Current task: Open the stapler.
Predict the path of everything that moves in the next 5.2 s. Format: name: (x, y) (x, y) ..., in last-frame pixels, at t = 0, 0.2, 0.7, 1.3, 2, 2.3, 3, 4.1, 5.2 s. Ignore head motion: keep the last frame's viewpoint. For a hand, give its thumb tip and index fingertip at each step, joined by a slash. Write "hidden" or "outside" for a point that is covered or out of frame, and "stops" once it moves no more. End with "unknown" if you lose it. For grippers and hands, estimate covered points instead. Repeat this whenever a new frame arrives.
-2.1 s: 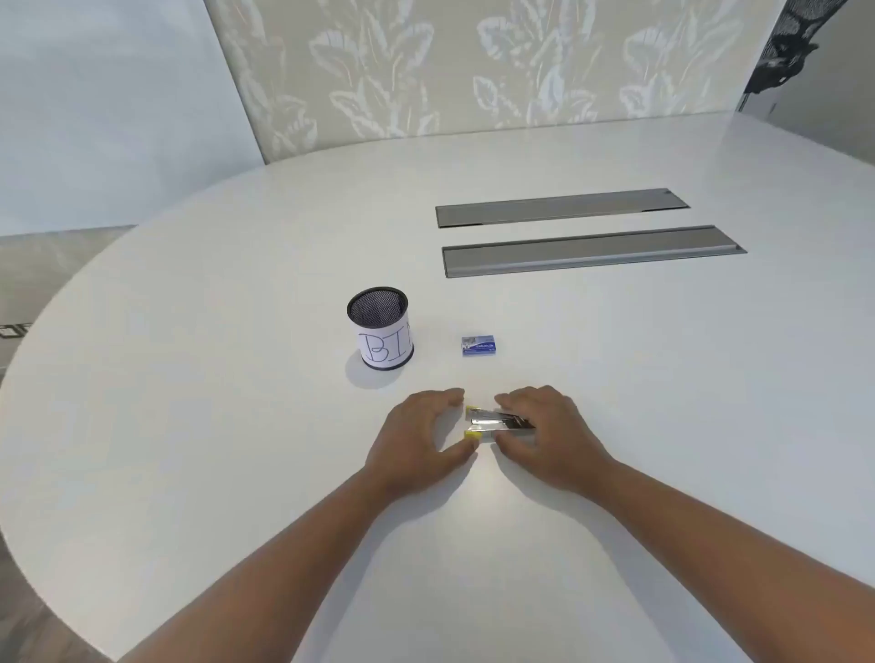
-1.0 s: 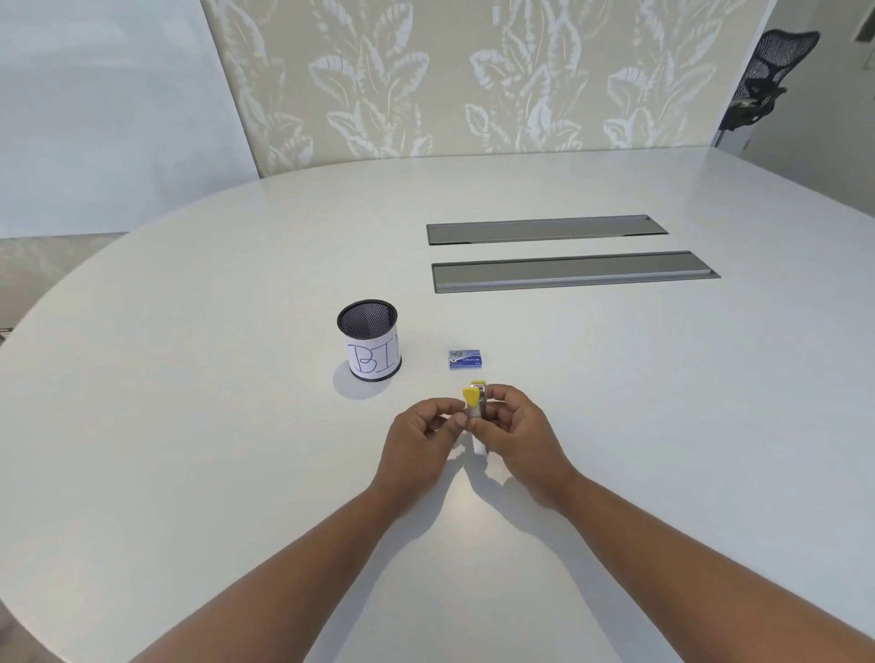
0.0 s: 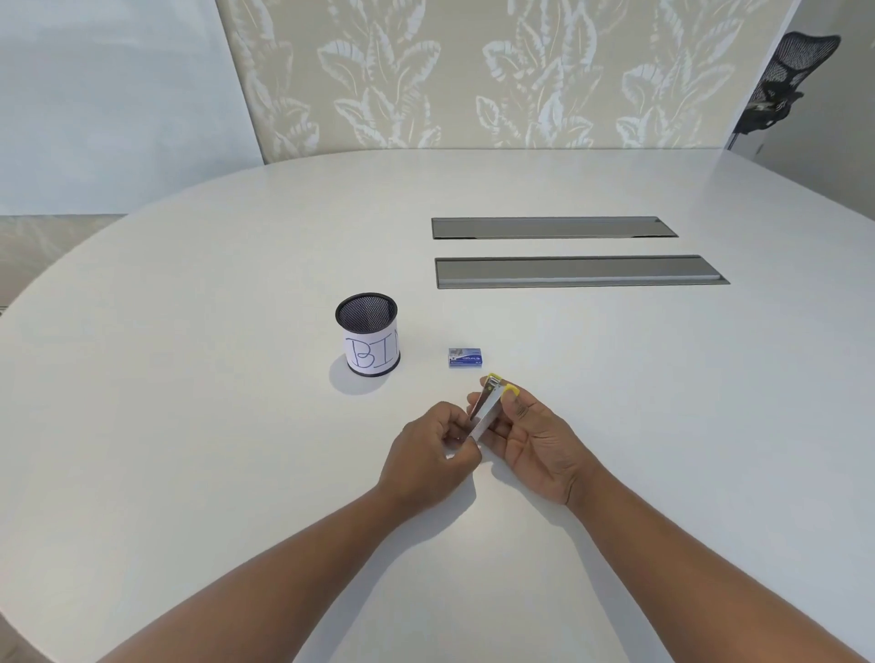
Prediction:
small metal stapler with yellow tips: (485, 407) (479, 410) (479, 413) (489, 413) (497, 422) (499, 424) (504, 419) (475, 423) (475, 423)
left hand: (471, 444)/(470, 434) (480, 431)/(480, 420) (479, 430)/(477, 431) (486, 433)/(481, 431) (466, 412)/(458, 438) (452, 423)/(464, 431) (442, 424)/(444, 391) stops
right hand: (500, 394)/(476, 384) (500, 393)/(475, 386) (500, 395)/(477, 388) (507, 379)/(482, 394) (493, 368)/(480, 419) (491, 370)/(475, 417) (503, 366)/(482, 412) (449, 426)/(488, 430) (452, 426)/(488, 430)

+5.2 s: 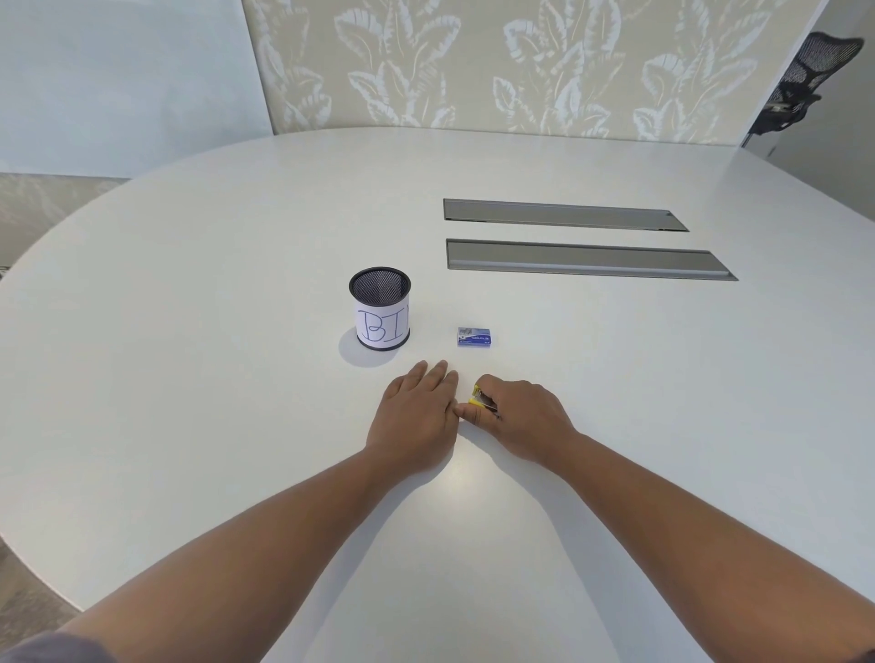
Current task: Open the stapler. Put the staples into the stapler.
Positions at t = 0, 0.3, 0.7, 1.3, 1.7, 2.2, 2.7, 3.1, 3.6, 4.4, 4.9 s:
small metal stapler with yellow tips: (484, 401) (485, 400) (491, 391) (492, 398) (488, 397) (479, 399) (475, 405) (474, 405) (472, 407) (455, 411) (464, 413)
left hand: (451, 401)/(452, 369) (451, 400)/(452, 369) (460, 407)/(472, 394) (484, 376)/(489, 378) (486, 378)/(482, 371) (489, 375)/(488, 376) (486, 376)/(484, 380) (480, 380)/(481, 383) (476, 369)/(481, 382) (433, 361)/(441, 360) (442, 371)/(443, 357)
right hand: (461, 402)/(496, 407) (461, 402)/(497, 408) (466, 400)/(477, 380) (491, 370)/(482, 392) (492, 367)/(488, 373) (485, 374)/(492, 373) (484, 380)/(483, 377) (481, 382)/(484, 380) (486, 384)/(489, 383) (485, 424)/(492, 414) (466, 432)/(456, 388)

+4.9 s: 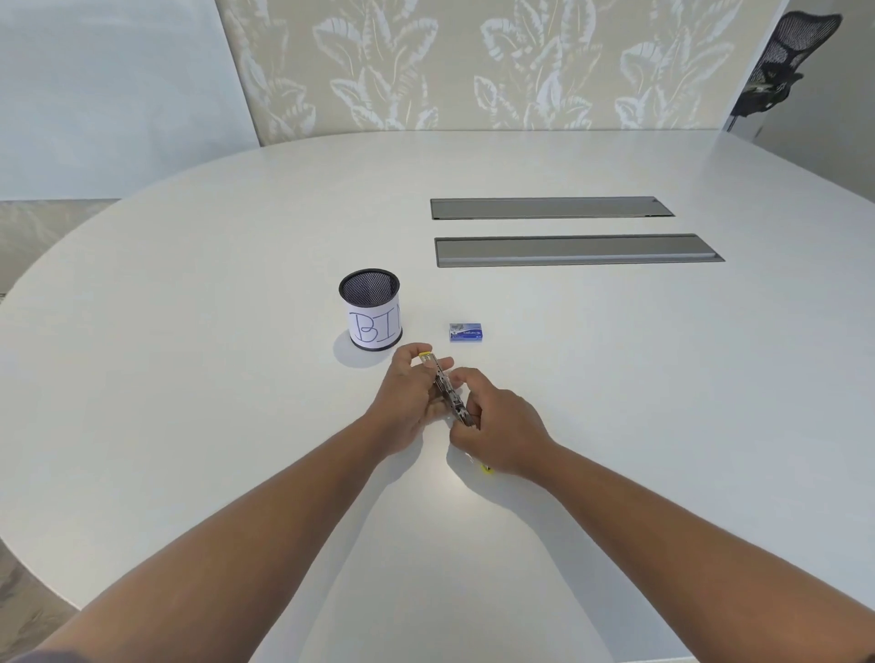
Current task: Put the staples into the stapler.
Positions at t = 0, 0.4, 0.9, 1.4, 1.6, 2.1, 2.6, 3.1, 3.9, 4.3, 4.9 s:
small metal stapler with yellow tips: (458, 406) (466, 411) (464, 417) (465, 429) stops
left hand: (435, 366)/(435, 353) (447, 366)/(450, 361) (450, 375)/(457, 359) (445, 380)/(457, 364) (447, 379)/(459, 364) (444, 379)/(461, 367) (446, 380)/(461, 372) (439, 386)/(459, 383) (448, 379)/(462, 369) stops
right hand: (461, 424)/(449, 381) (465, 423)/(463, 371) (457, 421)/(462, 389) (461, 397)/(451, 368) (462, 399)/(456, 377) (463, 402)/(462, 391) (462, 408)/(459, 387) (461, 400)/(455, 394) (479, 383)/(473, 403) (488, 383)/(460, 371) (484, 395)/(484, 400)

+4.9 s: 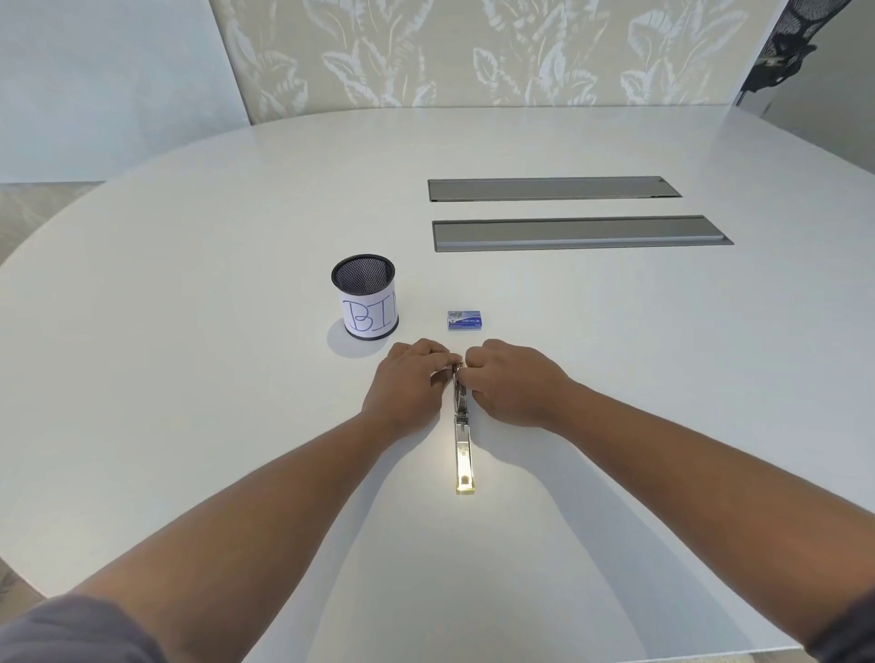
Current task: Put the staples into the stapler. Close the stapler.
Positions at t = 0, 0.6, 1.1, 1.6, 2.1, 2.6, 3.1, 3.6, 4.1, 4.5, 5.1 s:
left hand: (445, 369)/(461, 358) (445, 371)/(461, 359) (443, 371)/(463, 362) (444, 371)/(462, 364) (445, 371)/(462, 363) (444, 371)/(461, 361) (444, 371)/(461, 358) (447, 372)/(447, 340) (442, 367)/(447, 364) (437, 372)/(435, 371) (349, 267)/(369, 270)
right hand: (484, 386)/(483, 392) (481, 380)/(461, 382) (467, 385)/(458, 388) (472, 384)/(465, 387) (471, 385)/(466, 385) (475, 390)/(469, 394) (465, 371)/(466, 361) (465, 365)/(465, 356) (457, 371)/(455, 363) (452, 376)/(456, 369) (448, 374)/(453, 370)

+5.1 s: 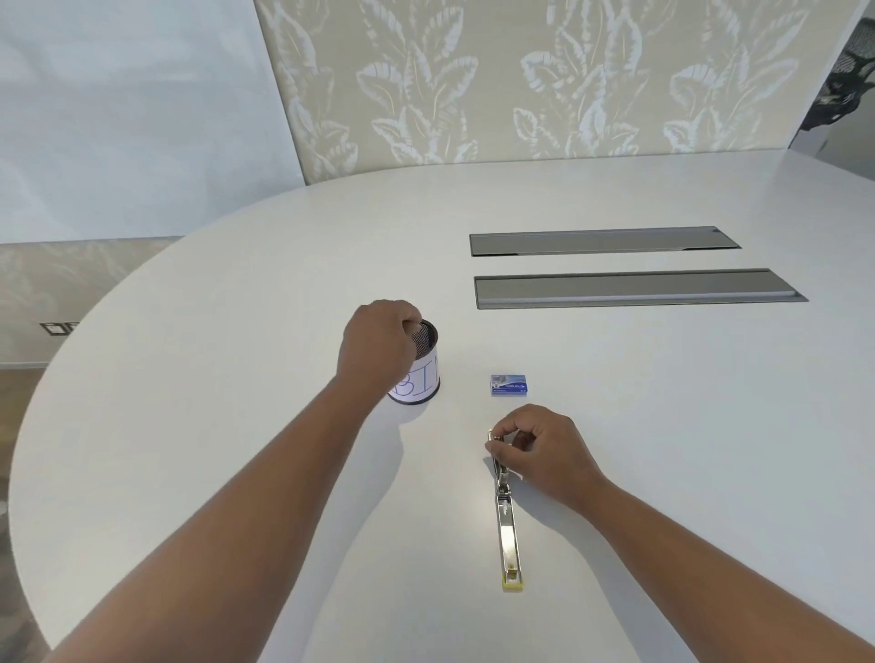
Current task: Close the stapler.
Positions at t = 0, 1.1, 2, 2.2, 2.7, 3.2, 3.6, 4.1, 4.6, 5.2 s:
left hand: (392, 334)/(412, 336) (481, 406)/(488, 407) (496, 393)/(497, 368) (509, 395)/(505, 366) (514, 393)/(511, 373) (514, 394)/(511, 378) (511, 396)/(509, 380) stops
right hand: (492, 447)/(497, 444) (499, 444)/(504, 442) (536, 404)/(533, 383) (536, 401)/(530, 383) (539, 399)/(529, 379) (529, 392)/(525, 375) (531, 398)/(528, 383) (537, 400)/(531, 387) (540, 385)/(527, 386) (536, 384)/(526, 385)

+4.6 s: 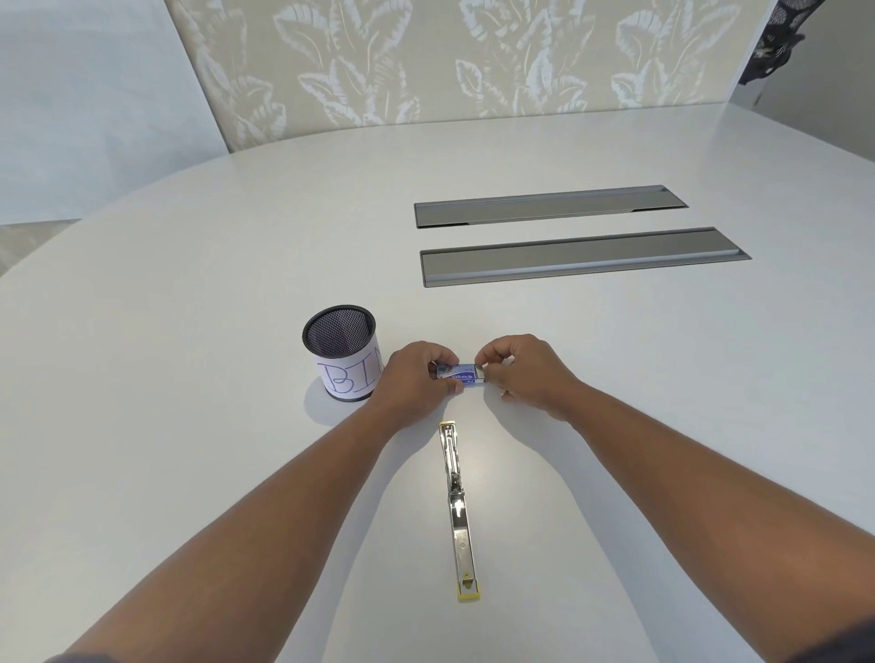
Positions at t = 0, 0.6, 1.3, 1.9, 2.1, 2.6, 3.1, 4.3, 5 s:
short silver strip of staples: hidden hidden hidden hidden hidden (490, 365) (477, 406) stops
right hand: (491, 369)/(478, 371) (488, 368)/(478, 370) (486, 371)/(480, 369) (480, 368)/(480, 368) (481, 369)/(479, 368) (489, 357)/(486, 349) (480, 407)/(470, 399) (490, 377)/(481, 377) (489, 375)/(481, 372)

